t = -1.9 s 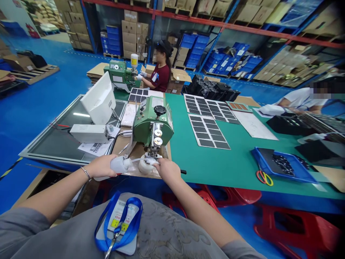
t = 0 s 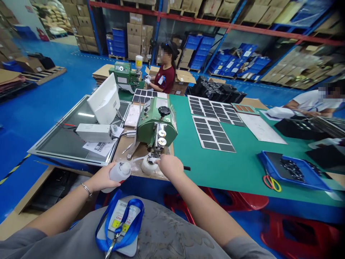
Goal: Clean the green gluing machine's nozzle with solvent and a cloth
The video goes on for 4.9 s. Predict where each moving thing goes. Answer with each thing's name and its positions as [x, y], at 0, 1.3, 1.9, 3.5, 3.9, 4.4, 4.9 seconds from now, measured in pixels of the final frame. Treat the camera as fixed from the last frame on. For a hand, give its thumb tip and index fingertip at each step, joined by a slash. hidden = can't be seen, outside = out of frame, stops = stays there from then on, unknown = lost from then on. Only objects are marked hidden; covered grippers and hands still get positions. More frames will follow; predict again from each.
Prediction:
translucent squeeze bottle: [119, 173] [126, 171] [124, 169] [114, 157] stops
white cloth: [155, 160] [157, 164] [158, 163] [164, 164] [166, 165] [160, 163] [155, 172]
black-handled brush: [177, 166] [175, 172] [175, 172] [183, 173] [184, 174] [180, 171] [166, 179]
left hand: [120, 184]/[122, 165] [126, 180]/[128, 165] [124, 180]/[126, 165] [120, 161]/[112, 154] [109, 174]/[102, 167] [114, 176]/[110, 171] [145, 180]/[145, 178]
right hand: [157, 160]/[163, 161] [160, 167]/[163, 166] [161, 167]/[163, 166] [163, 166]/[166, 166] [168, 167]/[171, 167] [163, 165]/[166, 166] [155, 174]/[157, 175]

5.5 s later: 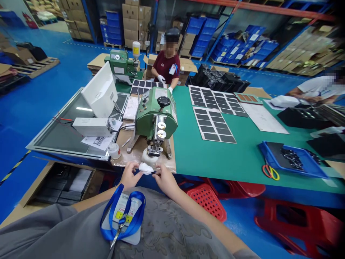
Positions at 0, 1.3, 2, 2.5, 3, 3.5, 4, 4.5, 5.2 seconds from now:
white cloth: [146, 168] [151, 166] [152, 154] [150, 169] [143, 166] [155, 158] [154, 160] [172, 159] [172, 173]
black-handled brush: [157, 173] [171, 179] [169, 170] [177, 182] [176, 172] [177, 171] [177, 161] [179, 167] [179, 159]
left hand: [144, 172]/[140, 166] [137, 161]/[137, 169] [136, 150]/[136, 149] [141, 166]/[140, 168] [138, 166]/[134, 168] [155, 158]/[150, 155] [150, 157]/[149, 158] [167, 159]/[166, 159] [167, 172]/[167, 174]
right hand: [154, 175]/[154, 166] [169, 175]/[170, 176] [167, 158]/[169, 161] [175, 173]/[173, 168] [175, 174]/[174, 172] [179, 174]/[176, 172] [178, 163]/[179, 164] [179, 169]/[180, 169] [178, 161]/[177, 161]

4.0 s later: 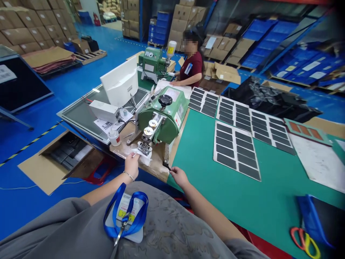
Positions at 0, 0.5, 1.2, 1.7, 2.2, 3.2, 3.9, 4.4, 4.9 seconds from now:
translucent squeeze bottle: [114, 138] [114, 138] [114, 138] [114, 138] [114, 138] [114, 138] [115, 135] [118, 153] [118, 151]
white cloth: [142, 156] [159, 162] [155, 176] [143, 179] [149, 179] [147, 177] [147, 174] [150, 176] [150, 176]
left hand: [139, 153]/[139, 153] [155, 160]/[154, 159] [150, 173]/[149, 174] [141, 179]/[139, 181] [148, 178]/[148, 180] [147, 102]/[144, 104] [120, 139]/[115, 129] [115, 160]/[122, 147] [116, 158]/[122, 148]
right hand: [170, 171]/[170, 172] [169, 177]/[170, 178] [172, 169]/[171, 169] [172, 165]/[172, 165] [148, 176]/[145, 174] [152, 174]/[152, 171] [151, 170]/[151, 166] [155, 173]/[154, 169] [154, 173]/[153, 169]

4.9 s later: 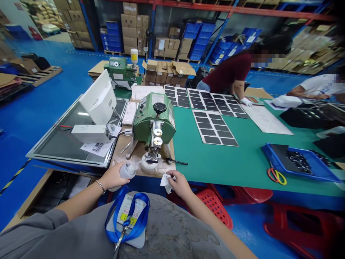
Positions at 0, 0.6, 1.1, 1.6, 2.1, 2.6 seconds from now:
white cloth: [167, 183] [166, 183] [165, 182] [161, 169] [159, 167] [158, 168]
right hand: [170, 177]/[166, 174] [169, 178]/[166, 175] [169, 177]/[166, 174] [165, 162]/[165, 160] [160, 159]/[158, 157] [160, 160]/[158, 158]

